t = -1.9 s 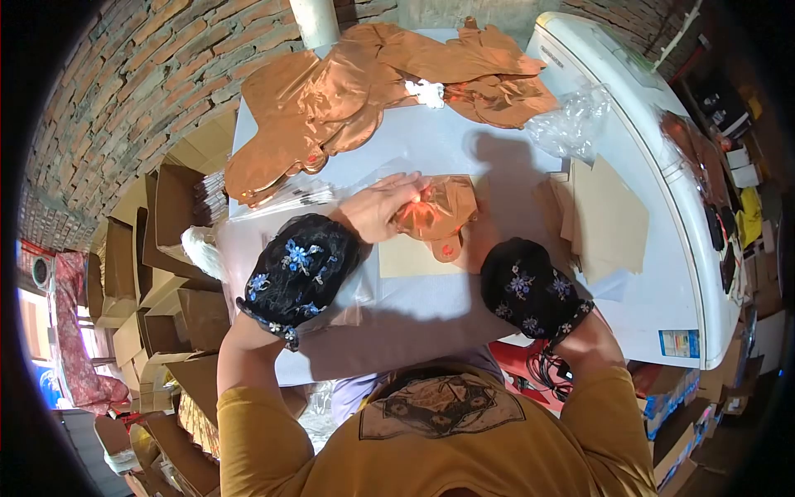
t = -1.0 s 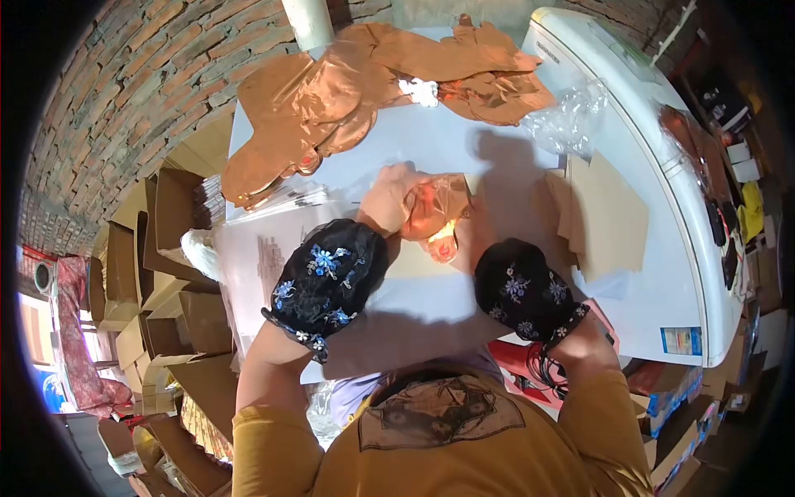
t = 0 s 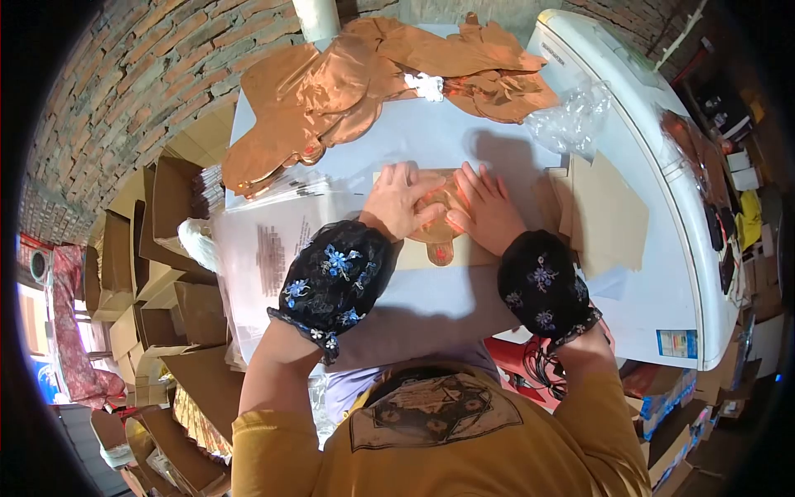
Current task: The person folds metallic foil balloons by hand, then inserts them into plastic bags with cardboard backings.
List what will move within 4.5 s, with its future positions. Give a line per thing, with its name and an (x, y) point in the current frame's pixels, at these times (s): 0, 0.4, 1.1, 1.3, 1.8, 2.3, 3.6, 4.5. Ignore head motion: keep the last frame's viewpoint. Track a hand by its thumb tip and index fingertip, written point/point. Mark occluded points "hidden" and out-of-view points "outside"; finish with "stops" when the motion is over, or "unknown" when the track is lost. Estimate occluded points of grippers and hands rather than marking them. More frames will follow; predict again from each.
beige cardboard sheet: (427, 226) (427, 226) (427, 226) (427, 226) (462, 245) (451, 317) (599, 212) (599, 212)
left hand: (439, 209)/(436, 184) (436, 221)/(446, 185) (447, 236)/(451, 198) (444, 234)/(454, 197) (444, 233)/(455, 198) (448, 233)/(454, 197) (460, 260)/(444, 193) (461, 250)/(443, 200)
right hand: (452, 212)/(462, 175) (454, 215)/(463, 174) (460, 224)/(472, 185) (470, 260)/(482, 221) (472, 306)/(487, 257) (505, 364)/(505, 356) (484, 221)/(483, 215) (460, 190)/(476, 178)

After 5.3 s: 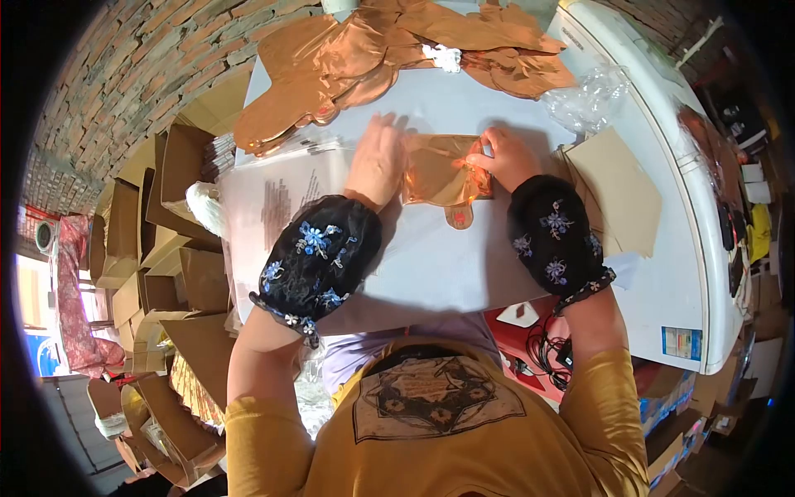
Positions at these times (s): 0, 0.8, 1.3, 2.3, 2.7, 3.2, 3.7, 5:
copper foil balloon: (446, 171) (449, 170) (447, 155) (442, 110) (453, 157) (443, 166) (442, 155) (433, 106)
beige cardboard sheet: (614, 190) (617, 186) (610, 189) (453, 195) (449, 192) (441, 191) (441, 191) hidden
left hand: (401, 152)/(408, 125) (419, 157)/(437, 136) (428, 124)/(406, 131) (433, 113)/(415, 130) (423, 169)/(439, 139) (419, 200)/(429, 160) (410, 156)/(410, 111) (404, 121)/(397, 127)
right hand: (471, 156)/(486, 144) (587, 209)/(614, 191) (583, 216)/(595, 198) (442, 219)/(440, 189) (437, 208)/(437, 173) stops

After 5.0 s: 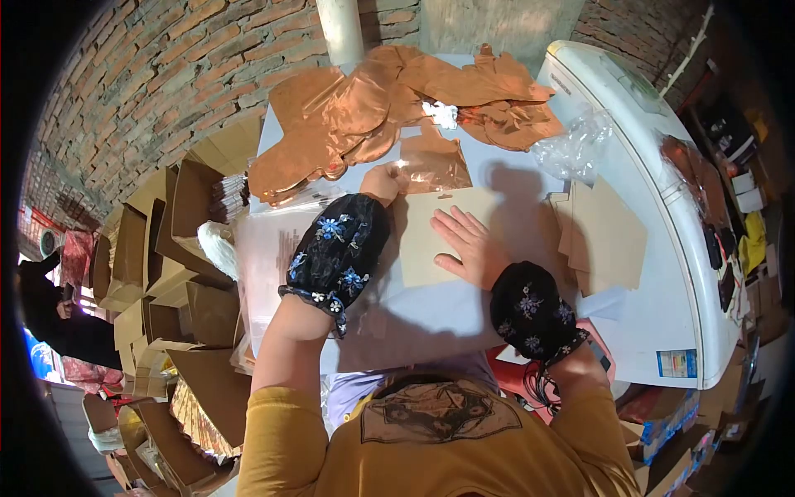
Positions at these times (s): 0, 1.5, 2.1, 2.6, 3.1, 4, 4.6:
copper foil balloon: (432, 163) (446, 220) (447, 220) (454, 219) (449, 220) stops
beige cardboard sheet: hidden (447, 245) (447, 245) (447, 245) (447, 245) (453, 261) (604, 228)
left hand: (406, 177)/(401, 182) (443, 257)/(457, 223) (452, 220)/(457, 209) (452, 204)/(463, 192) (459, 217)/(466, 200) (461, 228)/(471, 205) (465, 248)/(471, 208)

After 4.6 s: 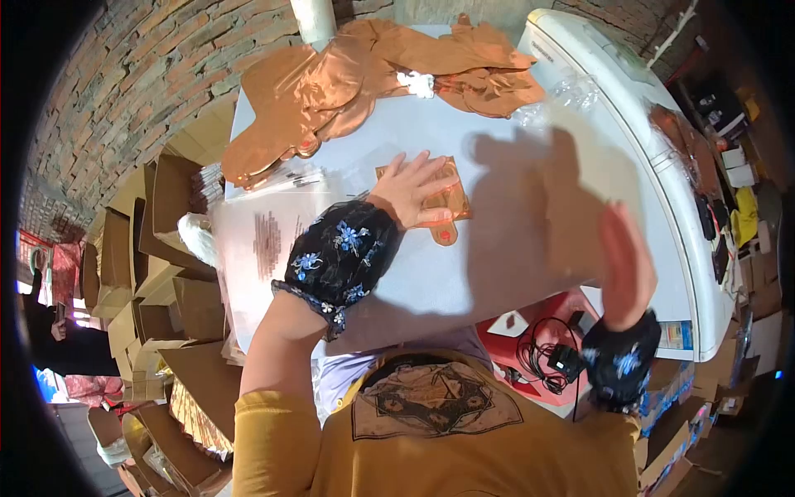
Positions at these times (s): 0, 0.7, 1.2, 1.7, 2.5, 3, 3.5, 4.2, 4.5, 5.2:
copper foil balloon: (426, 194) (425, 194) (420, 192) (421, 193) (423, 193) (422, 195) (424, 193) (424, 192) (429, 188) (602, 221)
thin white straw: hidden hidden hidden hidden hidden hidden (422, 153) (388, 218) hidden hidden
left hand: (447, 219)/(451, 177) (446, 214)/(456, 182) (439, 194)/(452, 176) (442, 198)/(449, 170) (434, 200)/(449, 170) (417, 174)/(410, 156) (411, 166)/(416, 158) (409, 193)/(408, 180) (414, 190)/(421, 185) (539, 185)/(528, 200)
right hand: (599, 250)/(598, 220) (475, 248)/(465, 218) (447, 216)/(458, 213) (442, 215)/(456, 209) (436, 241)/(435, 225) (435, 237)/(435, 226) (431, 235)/(435, 228) (430, 234)/(432, 215) (428, 234)/(434, 216) (611, 240)/(607, 238)

